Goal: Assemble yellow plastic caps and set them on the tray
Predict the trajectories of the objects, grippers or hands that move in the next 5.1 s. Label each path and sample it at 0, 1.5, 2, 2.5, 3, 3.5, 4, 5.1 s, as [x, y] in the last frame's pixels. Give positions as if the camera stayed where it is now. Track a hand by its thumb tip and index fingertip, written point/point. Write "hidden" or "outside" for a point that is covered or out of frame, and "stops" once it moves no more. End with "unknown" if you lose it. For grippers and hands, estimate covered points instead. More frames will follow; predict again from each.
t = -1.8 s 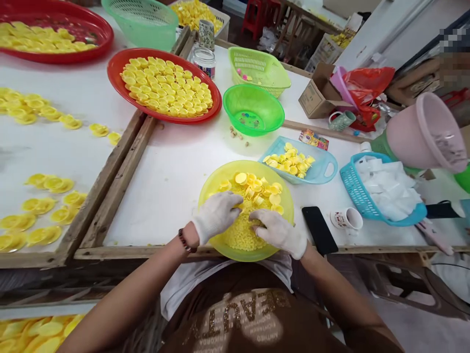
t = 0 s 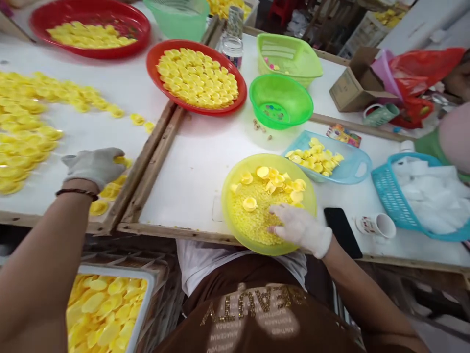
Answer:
yellow plastic cap: [250, 204] [198, 190] [128, 195] [45, 200] stops
yellow plastic cap: hidden hidden [249, 206] [249, 206] [249, 206] [257, 203] [260, 211] [200, 198]
left hand: [142, 152]/[136, 153] [194, 194]/[191, 187] unknown
right hand: [269, 225]/[269, 215] [276, 189]/[272, 188] [262, 218]/[264, 210] [264, 217]/[260, 218] [264, 223]/[262, 221] [258, 213]/[260, 204] [265, 208]/[260, 210] [263, 207]/[260, 209]

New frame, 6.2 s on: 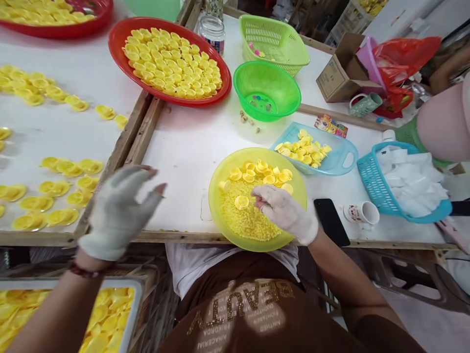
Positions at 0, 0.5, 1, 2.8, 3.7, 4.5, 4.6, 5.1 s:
yellow plastic cap: hidden hidden hidden [238, 198] [241, 196] outside hidden hidden
left hand: [166, 186]/[159, 175] [243, 204]/[245, 197] [247, 205]/[245, 195] [107, 168]/[104, 164] [238, 202]/[237, 196] [10, 161]/outside unknown
right hand: [259, 202]/[250, 200] [253, 208]/[254, 202] [256, 198]/[257, 197] [246, 201]/[240, 198] [253, 203]/[246, 190] unknown

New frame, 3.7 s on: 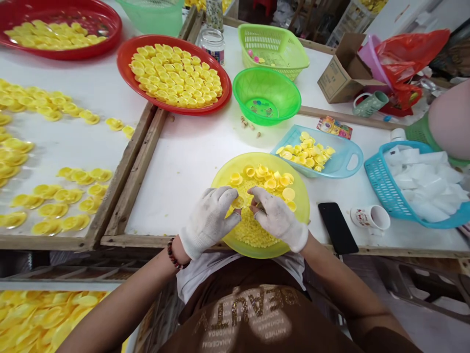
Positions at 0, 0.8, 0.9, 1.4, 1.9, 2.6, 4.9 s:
yellow plastic cap: [238, 202] [2, 172] hidden hidden hidden hidden hidden
left hand: [235, 207]/[235, 202] [28, 173]/[3, 175] unknown

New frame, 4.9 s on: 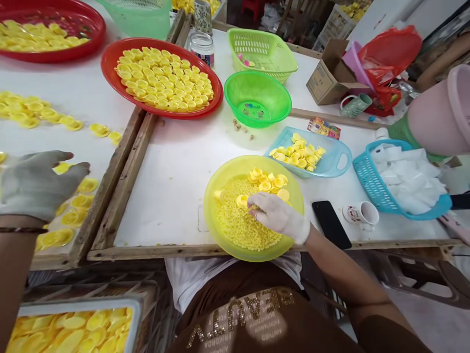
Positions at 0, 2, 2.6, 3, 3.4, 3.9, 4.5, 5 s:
yellow plastic cap: hidden hidden hidden hidden [253, 197] [225, 192] [8, 164] hidden
right hand: [253, 210]/[247, 212] [263, 225]/[256, 218] [277, 189]/[275, 191] [268, 191]/[267, 193] [266, 205]/[260, 207] [242, 221]/[241, 216] [229, 197]/[222, 199] [248, 221]/[244, 224]

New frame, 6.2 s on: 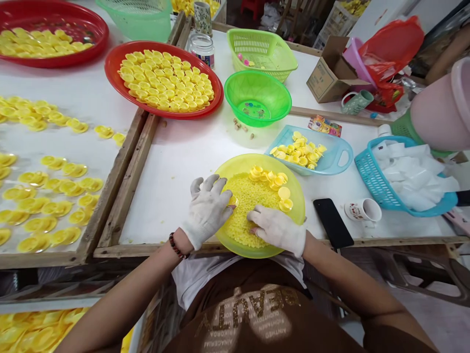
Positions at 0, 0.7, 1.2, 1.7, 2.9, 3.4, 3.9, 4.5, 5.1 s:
yellow plastic cap: [233, 201] [153, 197] [92, 162] hidden hidden hidden hidden hidden hidden
yellow plastic cap: hidden [235, 202] [232, 203] [232, 203] [196, 193] [88, 143] hidden hidden hidden
yellow plastic cap: hidden hidden hidden hidden hidden hidden hidden [257, 176] [241, 196]
left hand: [233, 205]/[230, 199] [153, 202]/[149, 193] [105, 160]/[93, 159] unknown
right hand: [254, 229]/[255, 224] [249, 201]/[244, 204] [250, 233]/[248, 224] [238, 203]/[231, 203] [258, 212]/[253, 205] [257, 205]/[251, 204] [265, 188]/[259, 189] [270, 197]/[267, 200] [273, 213]/[268, 216]

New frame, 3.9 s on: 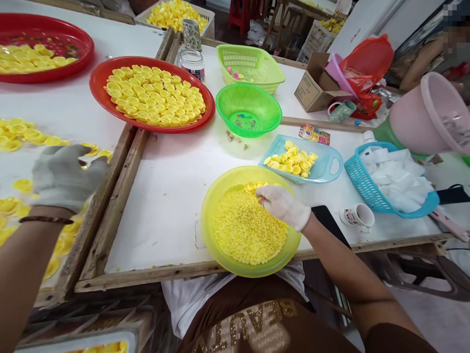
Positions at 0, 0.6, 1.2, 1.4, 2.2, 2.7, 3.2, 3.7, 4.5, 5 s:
yellow plastic cap: hidden [252, 189] [238, 211] [216, 209] hidden hidden hidden hidden hidden hidden
yellow plastic cap: hidden hidden hidden hidden [219, 221] [233, 220] [224, 212] [24, 165] hidden hidden
left hand: [108, 158]/[96, 153] [252, 193]/[250, 186] [244, 221]/[244, 210] [225, 215]/[219, 203] [221, 228]/[219, 217] [235, 227]/[234, 220] [226, 220]/[222, 206] [47, 164]/[27, 167] [171, 191]/[173, 193] [201, 185]/[203, 186]
right hand: [261, 201]/[255, 202] [267, 210]/[264, 214] [271, 227]/[266, 230] [278, 204]/[274, 195] [219, 222]/[221, 218] [235, 223]/[235, 216] [248, 215]/[241, 209] [238, 218]/[235, 218] stops

